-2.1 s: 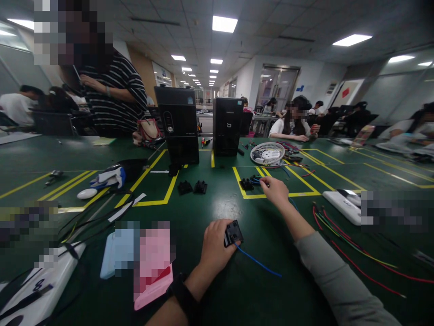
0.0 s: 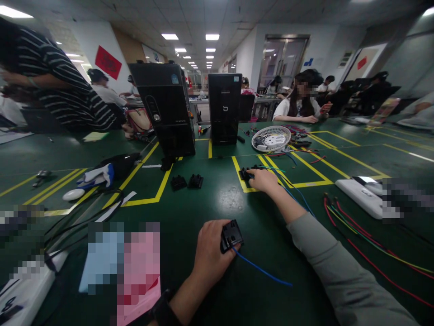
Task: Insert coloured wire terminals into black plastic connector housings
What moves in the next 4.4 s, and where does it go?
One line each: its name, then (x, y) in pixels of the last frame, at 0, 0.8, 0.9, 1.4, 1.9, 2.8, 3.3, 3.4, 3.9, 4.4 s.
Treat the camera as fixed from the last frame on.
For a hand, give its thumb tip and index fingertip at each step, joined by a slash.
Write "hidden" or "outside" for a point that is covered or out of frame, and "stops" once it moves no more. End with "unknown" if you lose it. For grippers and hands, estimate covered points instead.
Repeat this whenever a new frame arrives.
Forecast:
short blue wire: (263, 271) (263, 269) (262, 269) (263, 266) (262, 268) (260, 269) (250, 256) (251, 255) (245, 254) (239, 261)
short green wire: (288, 188) (284, 185) (284, 184) (280, 180) (280, 180) hidden hidden hidden hidden hidden
right hand: (251, 180)/(249, 171) (248, 176)/(248, 173) (246, 176)/(248, 173) (247, 200)/(246, 200) (259, 208)/(250, 215) (259, 214)/(269, 235) (245, 261)/(236, 253) (246, 257)/(238, 253) (243, 261)/(238, 260) (237, 264)/(240, 272)

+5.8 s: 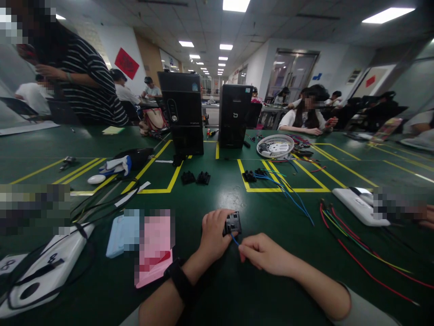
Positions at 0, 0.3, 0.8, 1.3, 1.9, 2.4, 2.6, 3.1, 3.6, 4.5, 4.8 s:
right hand: (238, 248)/(243, 265) (243, 243)/(251, 259) (241, 250)/(250, 268) (239, 247)/(247, 265) (241, 243)/(250, 262) (242, 244)/(255, 261) (240, 241)/(249, 260) (239, 253)/(249, 263) (238, 253)/(248, 263) stops

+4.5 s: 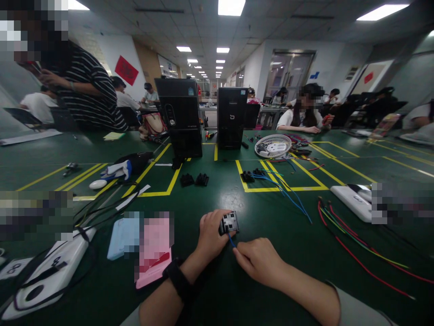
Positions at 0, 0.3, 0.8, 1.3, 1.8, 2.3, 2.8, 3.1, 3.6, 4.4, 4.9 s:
short blue wire: (233, 244) (233, 244) (235, 244) (234, 246) (236, 245) (236, 243) (237, 244) (236, 242) (237, 246) (242, 242) (290, 204)
right hand: (236, 250)/(244, 260) (235, 249)/(243, 260) (236, 249)/(244, 259) (237, 252)/(245, 260) (238, 249)/(247, 259) (238, 247)/(249, 261) (239, 247)/(247, 259) (240, 246)/(248, 257) (241, 251)/(250, 261) (245, 246)/(255, 257) (285, 212)/(275, 205)

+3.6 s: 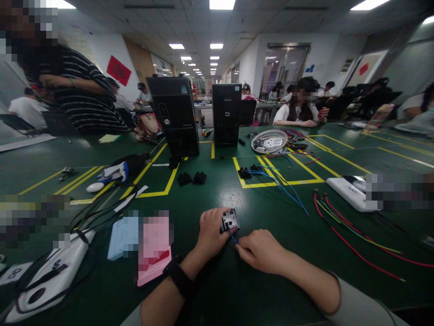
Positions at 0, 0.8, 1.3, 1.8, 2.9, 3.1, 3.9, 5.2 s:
black connector housing: (230, 220) (228, 220) (229, 220) (228, 222) (229, 221) (229, 221) (228, 221) (226, 208)
short blue wire: (235, 241) (240, 236) (283, 197) (273, 202) hidden hidden hidden hidden
left hand: (233, 227)/(230, 211) (233, 227)/(230, 212) (232, 227)/(230, 211) (233, 228)/(227, 210) (235, 228)/(229, 210) (235, 228)/(229, 210) (235, 229)/(229, 210) (238, 231)/(215, 198)
right hand: (239, 245)/(248, 254) (243, 240)/(253, 250) (279, 205)/(269, 199) (274, 191)/(269, 185) (246, 169)/(247, 168) (246, 170)/(248, 168) unknown

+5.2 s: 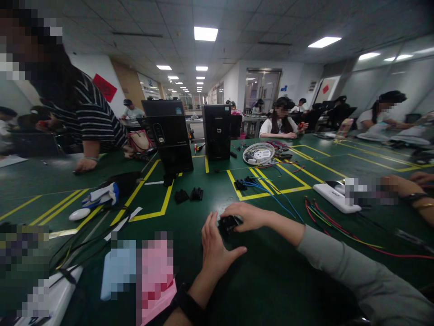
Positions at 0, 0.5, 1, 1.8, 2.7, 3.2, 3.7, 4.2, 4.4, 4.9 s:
black connector housing: (229, 224) (219, 188) stops
black connector housing: (250, 181) (250, 181) (250, 181) (263, 160) (238, 241) (234, 238) stops
short green wire: hidden hidden hidden (272, 165) (256, 269) (255, 257) stops
long blue wire: (285, 197) (285, 197) hidden hidden (302, 311) (299, 287) (295, 283) stops
left hand: (241, 245)/(216, 214) (237, 242)/(224, 218) (229, 233)/(235, 237) (231, 235)/(228, 225) (237, 250)/(238, 231) (237, 249)/(235, 231) stops
right hand: (235, 229)/(219, 216) (222, 190)/(218, 175) unknown

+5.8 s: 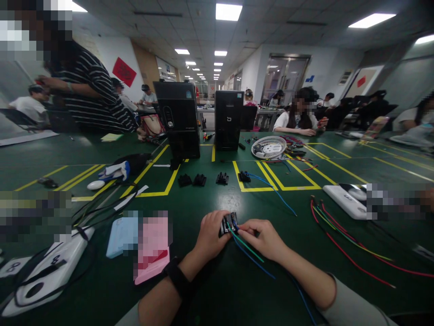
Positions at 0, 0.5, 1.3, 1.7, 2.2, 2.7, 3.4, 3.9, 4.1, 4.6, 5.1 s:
long blue wire: (296, 284) (295, 286) (300, 291) (296, 286) (302, 288) (301, 288) (305, 295) (302, 294) (303, 293) stops

